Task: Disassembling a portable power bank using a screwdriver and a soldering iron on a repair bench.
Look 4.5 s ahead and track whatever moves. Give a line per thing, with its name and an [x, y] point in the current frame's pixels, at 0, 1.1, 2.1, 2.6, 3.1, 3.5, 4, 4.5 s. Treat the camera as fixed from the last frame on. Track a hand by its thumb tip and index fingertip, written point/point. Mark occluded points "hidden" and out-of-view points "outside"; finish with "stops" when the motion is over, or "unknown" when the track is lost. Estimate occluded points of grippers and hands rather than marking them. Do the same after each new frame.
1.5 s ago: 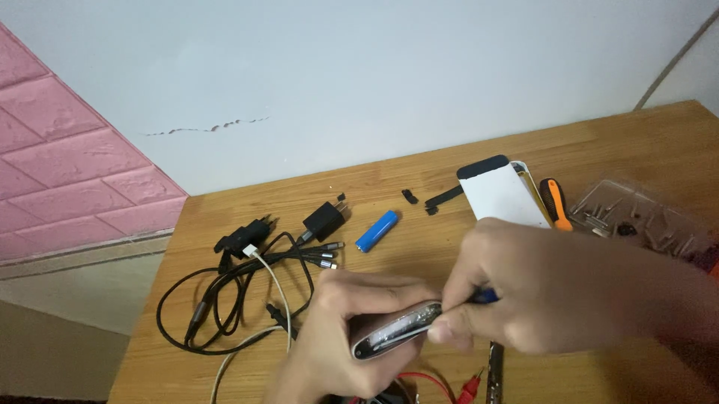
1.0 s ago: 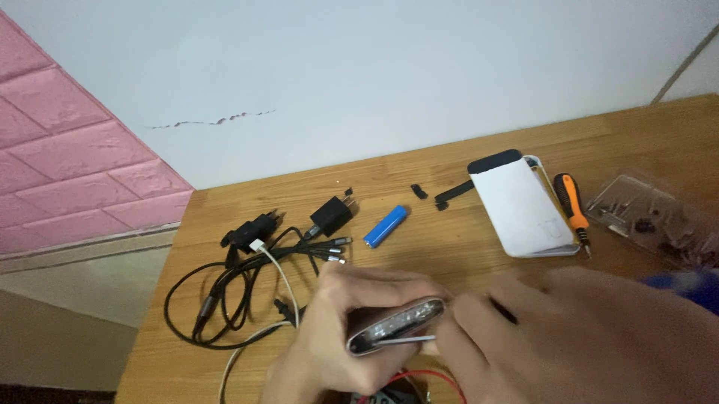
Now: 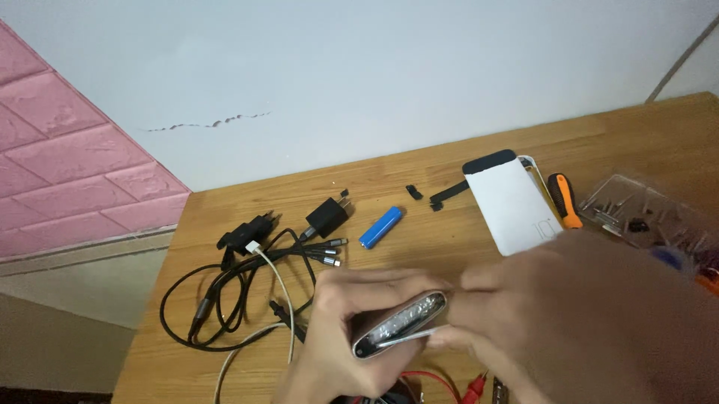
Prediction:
rose-gold power bank: [398, 323] [390, 321] [377, 297] [372, 289] [371, 283] [378, 292] [391, 332] [307, 291]
blue-handled screwdriver: [489, 314] [474, 311] [464, 277] [456, 266] [457, 253] [449, 257] [481, 296] [542, 319]
left hand: [420, 340]/[449, 293] [428, 332]/[448, 287] [414, 308]/[432, 269] [400, 304]/[423, 254] [399, 305]/[416, 252] [400, 321]/[431, 255] [434, 325]/[412, 283] [405, 283]/[386, 343]
right hand: [464, 349]/[474, 350] [437, 345]/[462, 364] [427, 271]/[451, 313] [424, 259]/[445, 295] [415, 255]/[435, 280] [419, 261]/[433, 272] [472, 290]/[528, 308] [487, 402]/[517, 367]

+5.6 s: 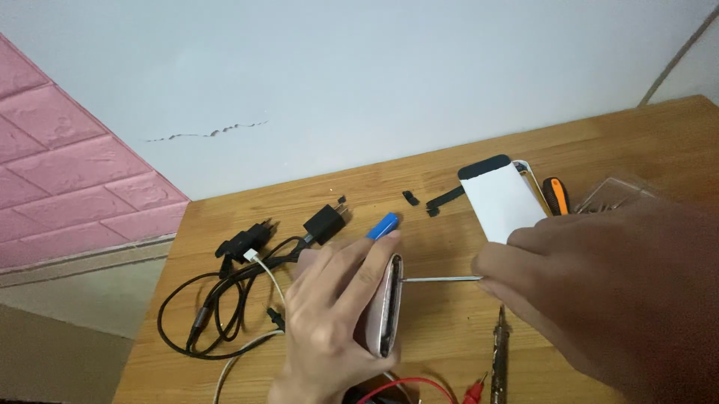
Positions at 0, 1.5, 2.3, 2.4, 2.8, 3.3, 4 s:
rose-gold power bank: [376, 305] [355, 309] [350, 306] [350, 301] [344, 281] [408, 227] [387, 256]
blue-handled screwdriver: [494, 277] [480, 337] [448, 295] [447, 296] [452, 260] [476, 192] [456, 227]
left hand: [397, 296]/[395, 235] [395, 316]/[406, 263] [287, 230]/[329, 221] [287, 234]/[327, 224] [283, 247]/[346, 231] [349, 239]/[378, 236] [407, 279]/[398, 251]
right hand: [508, 317]/[518, 308] [486, 338]/[408, 295] [416, 374]/[382, 282] [421, 346]/[394, 298] [405, 286]/[388, 281] [439, 214]/[445, 211] [419, 245]/[420, 240]

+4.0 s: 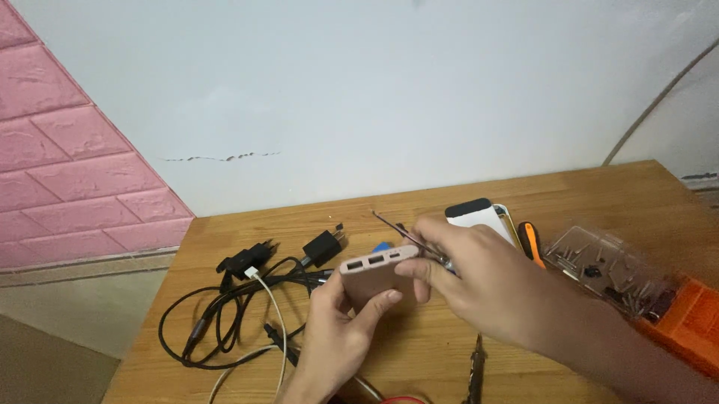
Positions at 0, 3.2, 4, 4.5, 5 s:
rose-gold power bank: [379, 278] [368, 257] [389, 291] [376, 277] [351, 296]
blue-handled screwdriver: [440, 257] hidden [471, 285] [461, 298] [418, 287]
wooden-handled soldering iron: [475, 376] [475, 376] [475, 376] [475, 376] outside
left hand: [396, 301]/[389, 275] [387, 285]/[376, 261] [401, 309]/[391, 296] [389, 302]/[379, 273] [376, 299]/[375, 266]
right hand: [408, 271]/[409, 266] [644, 138]/[630, 118] [465, 294]/[457, 268] [468, 306]/[440, 273] [485, 383]/[482, 384]

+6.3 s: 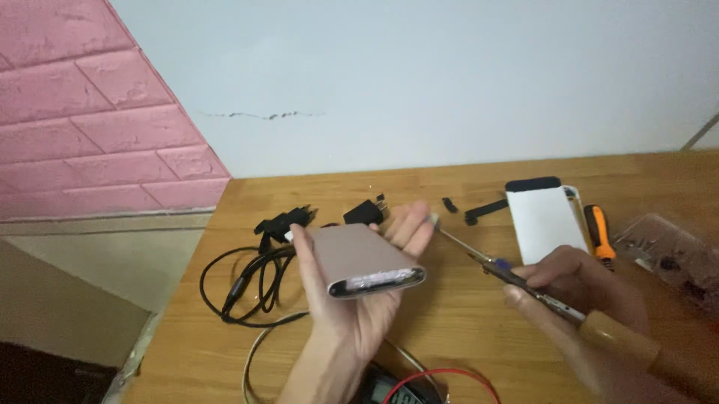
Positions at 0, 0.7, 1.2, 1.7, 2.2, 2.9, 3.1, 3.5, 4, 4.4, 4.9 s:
rose-gold power bank: [359, 258] [401, 287] [409, 287] [390, 277] [383, 262] [390, 268] [387, 266] [390, 272] stops
wooden-handled soldering iron: [584, 321] [595, 337] [572, 321] [566, 296] [563, 323] [611, 327] [615, 320] [599, 329] [597, 327] [594, 326] [591, 326]
left hand: [289, 225]/[377, 218] [357, 253]/[423, 248] [354, 249]/[420, 246] [331, 251]/[389, 251] [326, 243]/[387, 250] [358, 224]/[389, 251] [355, 225]/[383, 247] [358, 232]/[388, 251] stops
right hand: [515, 306]/[531, 291] [517, 332]/[546, 325] [516, 320]/[522, 296] [565, 293]/[520, 301] [578, 332]/[550, 324] [604, 339]/[622, 355] [590, 338]/[599, 347] [604, 338]/[591, 343] [597, 339]/[586, 348] [596, 342]/[589, 342] [591, 338]/[579, 341]

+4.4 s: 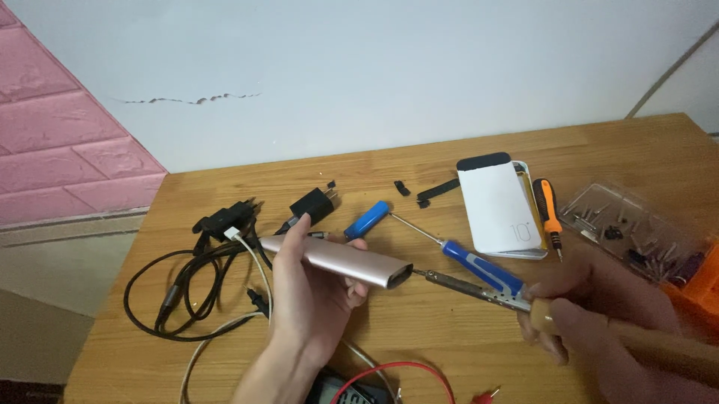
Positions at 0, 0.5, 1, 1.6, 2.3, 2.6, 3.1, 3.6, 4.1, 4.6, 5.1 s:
wooden-handled soldering iron: [540, 310] [538, 309] [536, 312] [536, 316] [528, 330] [527, 331] [522, 337] [517, 339] [513, 338] stops
left hand: [301, 219]/[334, 238] [301, 220]/[335, 237] [299, 221]/[334, 238] [295, 224]/[337, 232] [298, 226]/[339, 213] [299, 223]/[345, 213] [303, 221]/[351, 214] [314, 222]/[356, 211] stops
right hand: [551, 320]/[543, 320] [546, 315]/[534, 319] [543, 324]/[535, 323] [544, 330]/[534, 319] [536, 338]/[527, 333] [538, 339]/[530, 331] [533, 347]/[527, 341] [527, 348]/[519, 346] [527, 351]/[515, 344] [525, 349]/[515, 343] [516, 350]/[507, 342]

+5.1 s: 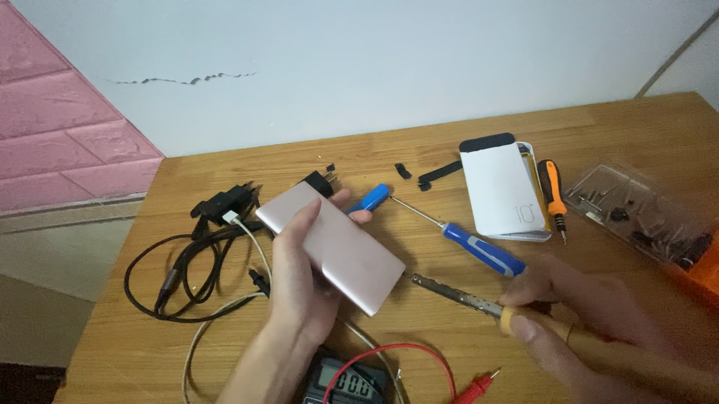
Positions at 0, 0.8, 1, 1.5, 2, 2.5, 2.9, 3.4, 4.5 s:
right hand: [520, 331]/[511, 324] [523, 332]/[514, 325] [523, 333]/[514, 319] [515, 330]/[509, 321] [520, 334]/[515, 326] [521, 335]/[515, 327] [526, 338]/[515, 327] [529, 345]/[516, 332] [516, 338]/[511, 328]

